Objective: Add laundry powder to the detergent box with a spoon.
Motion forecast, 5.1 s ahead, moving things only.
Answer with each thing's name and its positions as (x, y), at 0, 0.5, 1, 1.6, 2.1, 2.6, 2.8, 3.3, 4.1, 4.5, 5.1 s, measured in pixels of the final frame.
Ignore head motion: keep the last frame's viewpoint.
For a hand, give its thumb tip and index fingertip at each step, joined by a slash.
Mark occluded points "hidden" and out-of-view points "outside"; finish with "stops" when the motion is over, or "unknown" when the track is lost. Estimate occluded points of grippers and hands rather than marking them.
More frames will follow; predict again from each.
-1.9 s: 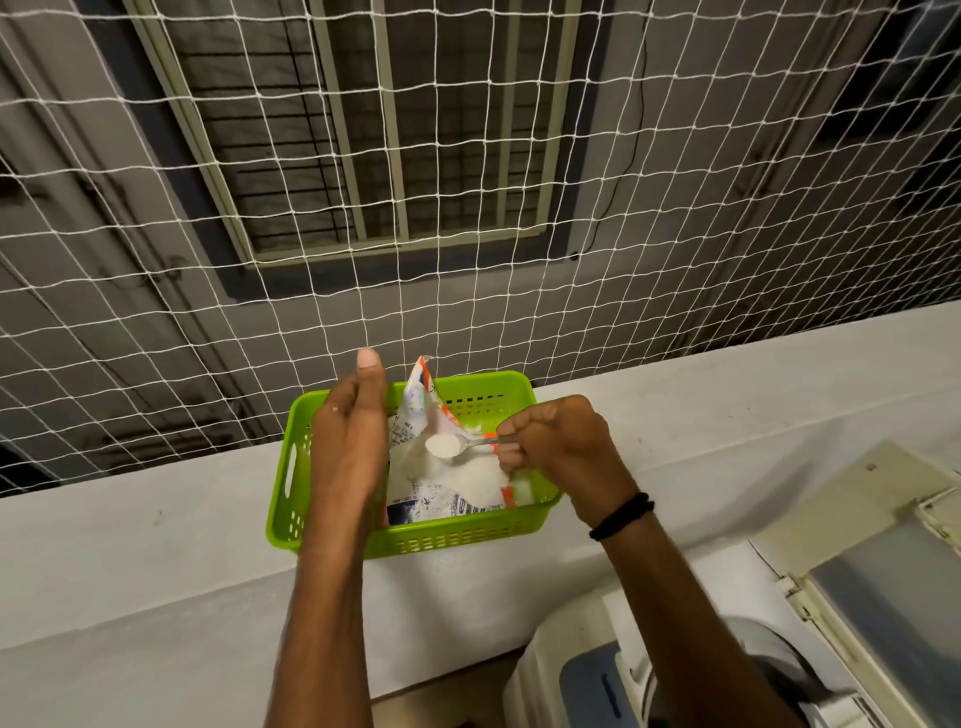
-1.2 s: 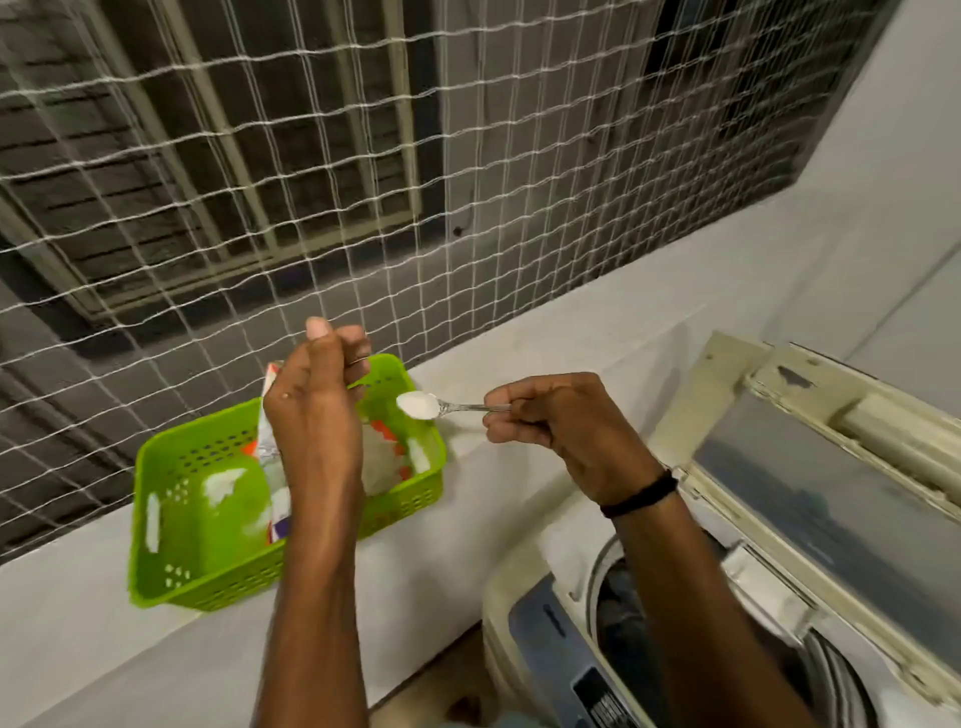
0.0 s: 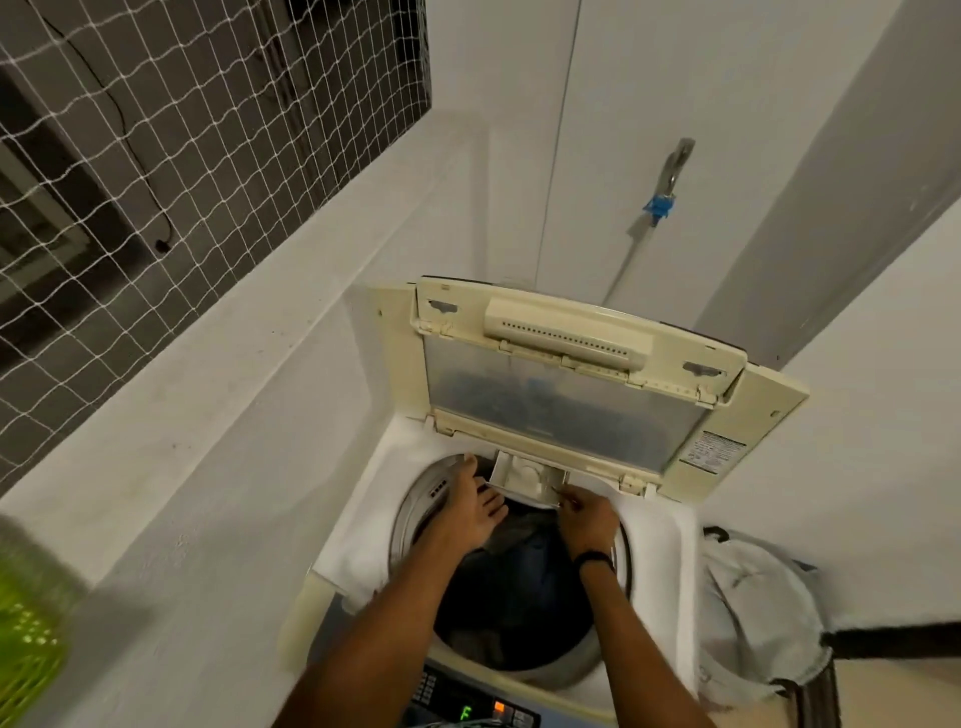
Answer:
small metal spoon: (548, 486) (543, 492) (540, 497) (515, 471) (314, 452) outside outside outside outside outside outside
left hand: (480, 455)/(491, 482) (478, 455)/(488, 485) (472, 459)/(486, 482) (444, 450)/(463, 460) (134, 454)/(166, 444) outside outside outside outside outside outside
right hand: (560, 514)/(556, 498) (562, 515)/(554, 492) (557, 510)/(551, 501) (540, 490)/(535, 480) (364, 465)/(348, 458) (14, 558)/outside outside outside outside outside (37, 567)/outside

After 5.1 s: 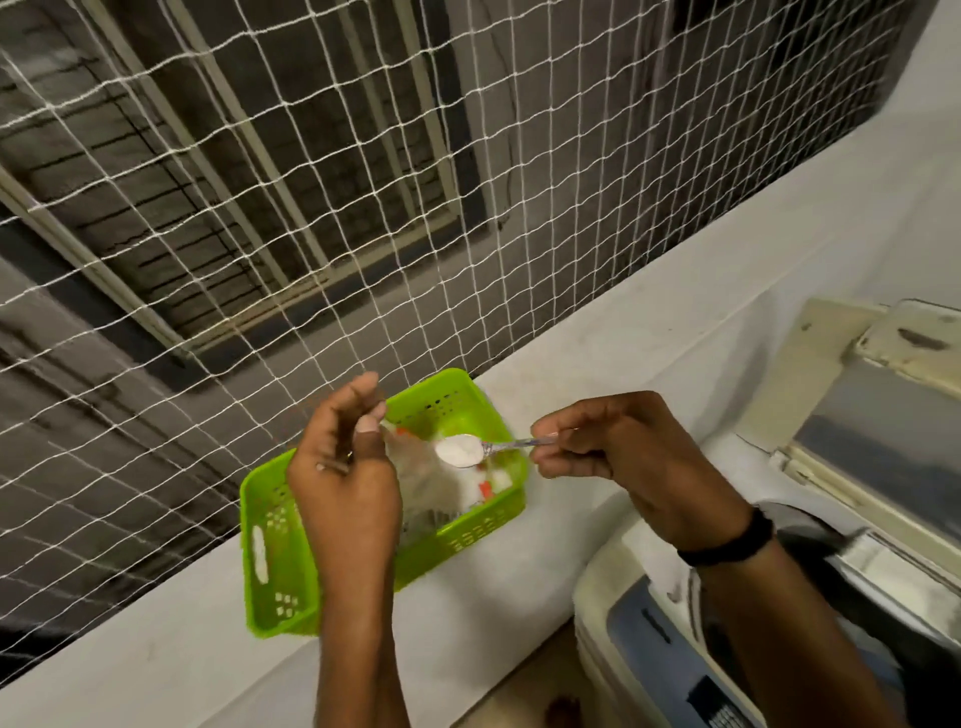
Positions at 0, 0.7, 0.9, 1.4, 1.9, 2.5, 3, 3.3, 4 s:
small metal spoon: (500, 446) (902, 512) outside outside outside (868, 503) (677, 435) (534, 435) (428, 484)
left hand: (379, 421)/(380, 381) (756, 438)/(780, 420) (838, 496)/(856, 476) (859, 528)/(844, 555) (847, 522)/(836, 547) (763, 430)/(763, 434) (556, 390)/(576, 372) (381, 412)/(411, 384) (350, 519)/(356, 535)
right hand: (583, 437)/(552, 436) outside outside outside outside (918, 550)/(913, 531) (735, 470)/(713, 453) (600, 453)/(578, 438) (447, 466)/(448, 466)

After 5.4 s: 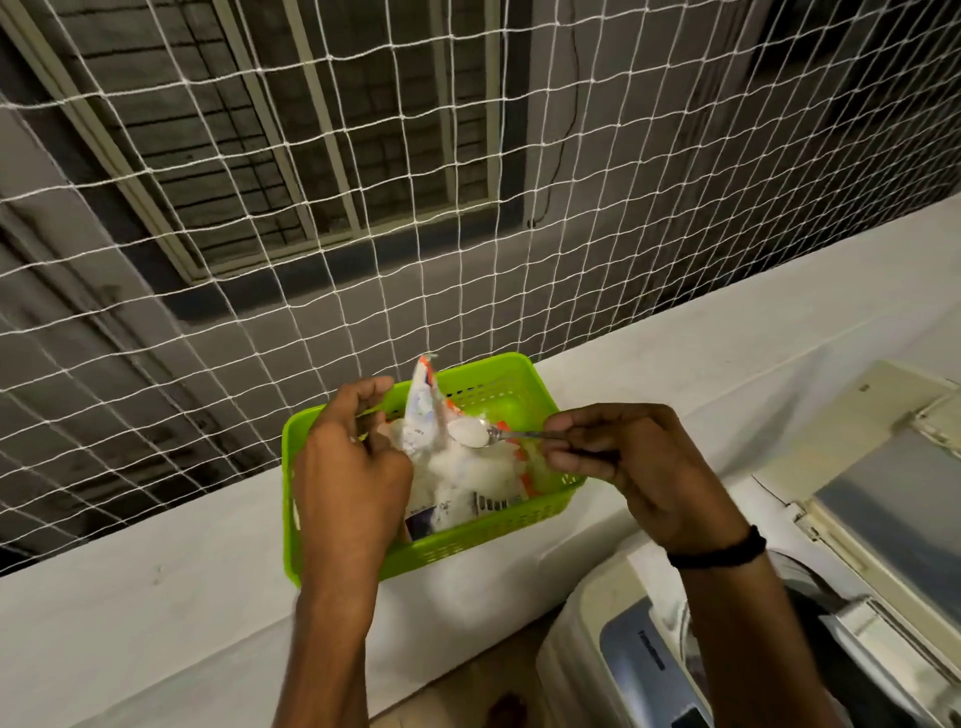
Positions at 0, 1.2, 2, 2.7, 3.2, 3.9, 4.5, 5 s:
small metal spoon: (510, 434) outside (952, 684) (892, 578) (672, 432) (469, 429) (467, 453) (536, 424)
left hand: (382, 422)/(393, 379) (867, 545)/(875, 541) (868, 577)/(856, 623) (807, 466)/(822, 493) (567, 365)/(605, 372) (404, 448)/(396, 459) (415, 460)/(405, 456) (421, 418)/(407, 366)
right hand: (586, 440)/(556, 432) outside outside (935, 633)/(920, 614) (728, 461)/(705, 448) (497, 427)/(478, 420) (504, 436)/(495, 447) (613, 431)/(584, 428)

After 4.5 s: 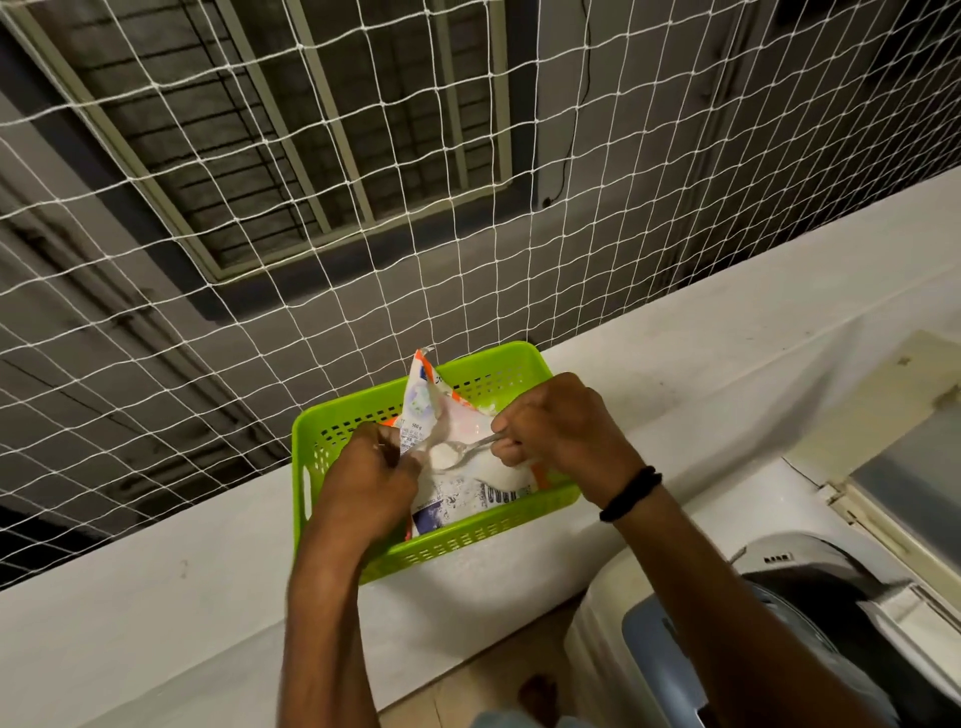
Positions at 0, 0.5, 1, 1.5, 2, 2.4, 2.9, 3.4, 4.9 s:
small metal spoon: (473, 446) (545, 416) (772, 435) outside outside outside outside (674, 421) (564, 471)
left hand: (422, 454)/(412, 451) (423, 413)/(405, 362) (613, 381)/(633, 341) (913, 507)/(911, 480) (931, 577)/(906, 621) (911, 565)/(892, 608) (850, 452)/(855, 475) (570, 358)/(596, 350) (807, 430)/(829, 445)
right hand: (510, 427)/(503, 438) (621, 420)/(590, 417) (835, 476)/(804, 455) outside outside outside outside (740, 443)/(715, 425) (906, 510)/(877, 500)

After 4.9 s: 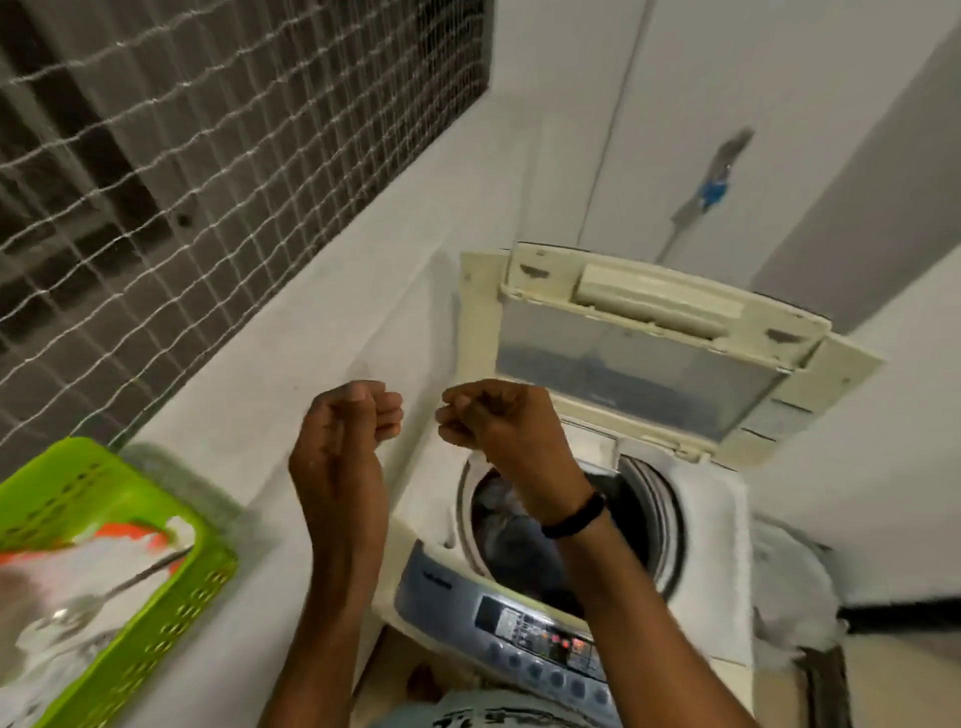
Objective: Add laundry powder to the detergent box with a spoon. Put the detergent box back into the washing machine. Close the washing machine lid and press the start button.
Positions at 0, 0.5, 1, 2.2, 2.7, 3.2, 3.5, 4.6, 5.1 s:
washing machine lid with window: (649, 357) (649, 357) (649, 357) (649, 357) (649, 357) (649, 357) (649, 357) (624, 424) (581, 485)
left hand: (365, 389)/(390, 390) (555, 430)/(558, 434) (571, 451)/(566, 456) (575, 429)/(569, 434) (574, 429)/(557, 435) (604, 370)/(591, 361) (657, 234)/(626, 235) (611, 440)/(560, 439) (543, 596)/(509, 584)
right hand: (473, 402)/(457, 404) (607, 458)/(611, 465) (602, 466)/(606, 468) (602, 441)/(601, 451) (603, 441)/(602, 461) (626, 388)/(627, 405) (697, 252)/(699, 257) (628, 461)/(646, 458) (572, 614)/(576, 600)

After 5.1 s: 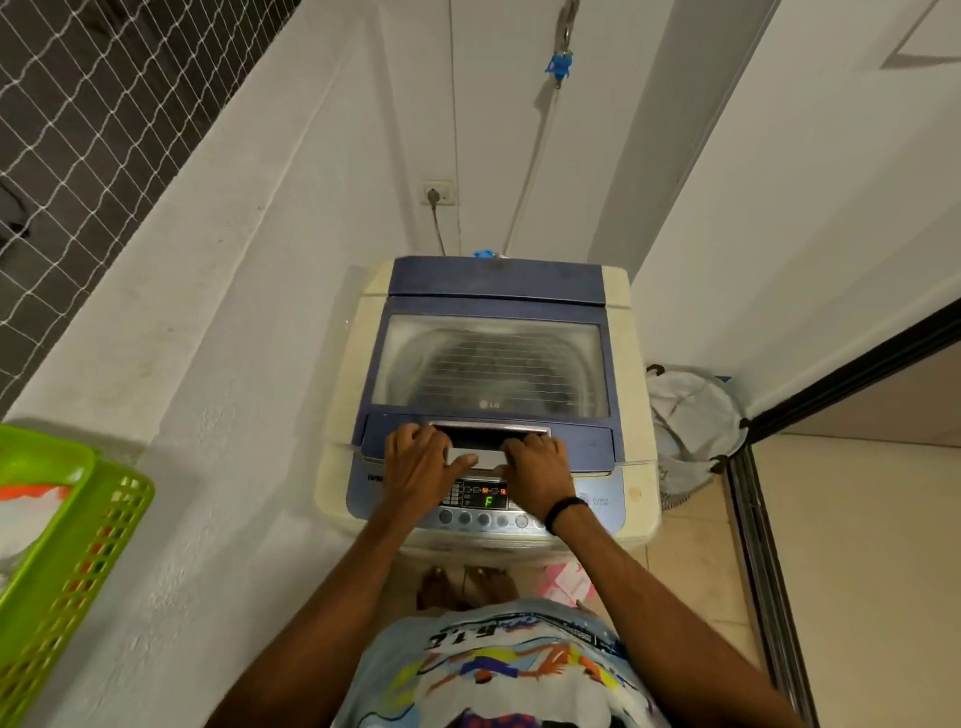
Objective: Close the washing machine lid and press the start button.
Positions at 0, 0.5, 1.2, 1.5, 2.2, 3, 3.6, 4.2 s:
left hand: (472, 458)/(444, 461) (469, 502)/(439, 451) (469, 540)/(418, 467) stops
right hand: (501, 466)/(504, 455) (515, 508)/(518, 467) (529, 593)/(551, 529) (525, 598)/(550, 529) (540, 581)/(573, 525) (551, 559)/(577, 513) (557, 559)/(572, 512) (569, 560)/(573, 508)

